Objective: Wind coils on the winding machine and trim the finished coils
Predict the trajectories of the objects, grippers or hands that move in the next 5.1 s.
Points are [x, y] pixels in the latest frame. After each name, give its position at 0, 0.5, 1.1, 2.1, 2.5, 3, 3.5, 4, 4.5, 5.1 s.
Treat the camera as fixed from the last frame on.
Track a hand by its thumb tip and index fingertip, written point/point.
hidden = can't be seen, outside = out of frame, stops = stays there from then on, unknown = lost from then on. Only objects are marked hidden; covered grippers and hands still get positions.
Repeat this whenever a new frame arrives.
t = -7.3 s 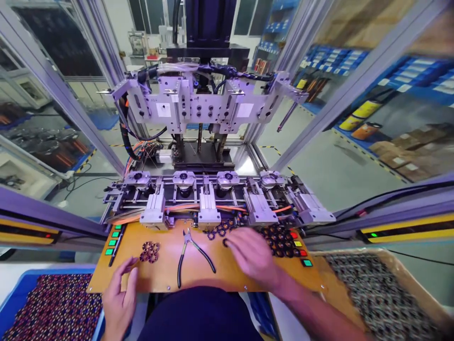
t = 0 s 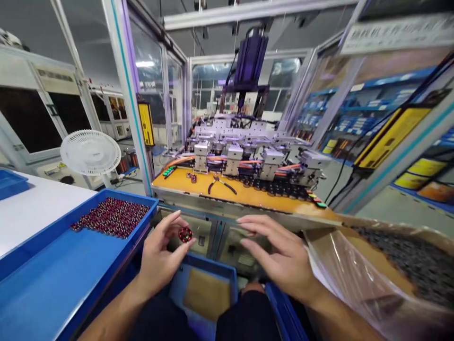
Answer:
ring stator wound with red wire: [185, 234] [193, 258] [205, 261] [211, 271] [210, 271] [221, 287] [213, 277] [213, 282] [211, 283] [213, 288]
left hand: [190, 240]/[179, 212] [196, 267]/[189, 234] [206, 272]/[196, 235] [212, 281]/[214, 264] [212, 281]/[213, 266] [221, 298]/[224, 287] [214, 290]/[215, 270] [212, 294]/[214, 274] [214, 301]/[217, 274] [212, 305]/[215, 279]
right hand: [243, 239]/[239, 230] [219, 284]/[216, 300] [216, 260]/[221, 278] [214, 255]/[221, 272] [214, 270]/[223, 282] [208, 282]/[210, 276] [216, 266]/[221, 273] [216, 274]/[221, 287] [217, 278]/[221, 291] [222, 289]/[217, 289]

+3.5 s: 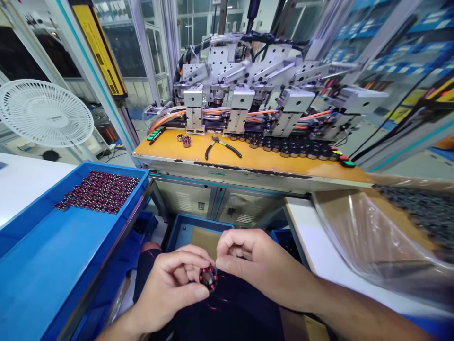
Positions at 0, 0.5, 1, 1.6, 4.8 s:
ring stator wound with red wire: [209, 278] [208, 286] [206, 288] [208, 299] [193, 284]
left hand: [210, 295]/[211, 269] [207, 306]/[210, 276] [210, 318]/[213, 277] [207, 328]/[212, 282] [184, 332]/[177, 277]
right hand: [213, 262]/[220, 268] [213, 271]/[221, 290] [214, 277]/[219, 296] [221, 301]/[214, 299] unknown

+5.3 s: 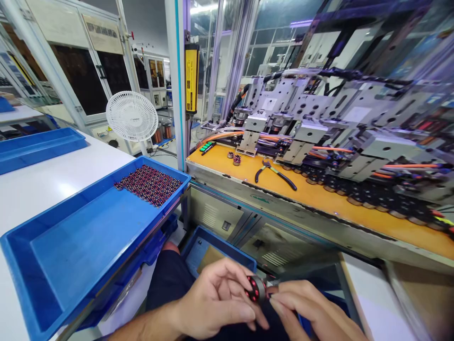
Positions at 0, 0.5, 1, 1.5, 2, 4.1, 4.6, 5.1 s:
black and yellow-green cutting pliers: [271, 170] [271, 170] [271, 170] [271, 170] [271, 170] [271, 170] [275, 182] [275, 301]
ring stator wound with red wire: [257, 289] [257, 299] [257, 287] [259, 285] [270, 287] [251, 260] [229, 242] [239, 250]
left hand: [255, 322]/[244, 291] [252, 303]/[252, 297] [259, 303]/[249, 279] [258, 302]/[255, 287] [231, 250]/[237, 249] [245, 263]/[255, 264] [225, 250]/[233, 251] [232, 259]/[245, 259]

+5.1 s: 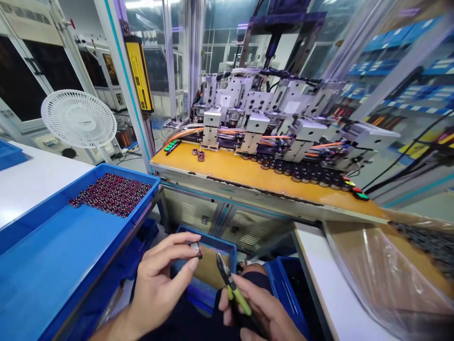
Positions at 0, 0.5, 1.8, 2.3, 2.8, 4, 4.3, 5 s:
black and yellow-green cutting pliers: [234, 289] [223, 297] hidden hidden [231, 275] [229, 163] [229, 163] [226, 159]
ring stator wound with red wire: [196, 250] [193, 259] [198, 267] [196, 269] [190, 265] [72, 212] [66, 209] hidden
left hand: [192, 260]/[200, 258] [189, 268]/[199, 266] [189, 280]/[187, 273] [188, 281]/[186, 275] [186, 273]/[184, 261] [79, 206]/[75, 206] [77, 203]/[71, 203] [177, 161]/[177, 152]
right hand: [237, 326]/[229, 275] [236, 340]/[219, 283] unknown

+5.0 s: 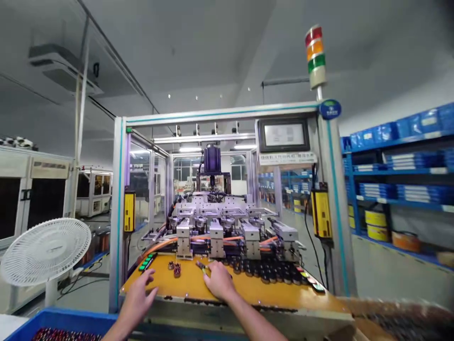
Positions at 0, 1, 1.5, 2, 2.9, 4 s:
ring stator wound with red wire: [177, 269] outside outside outside outside outside
left hand: [156, 282]/[157, 270] outside/[153, 317] outside outside outside outside
right hand: [203, 270]/[207, 269] [201, 300]/[198, 286] outside outside outside outside

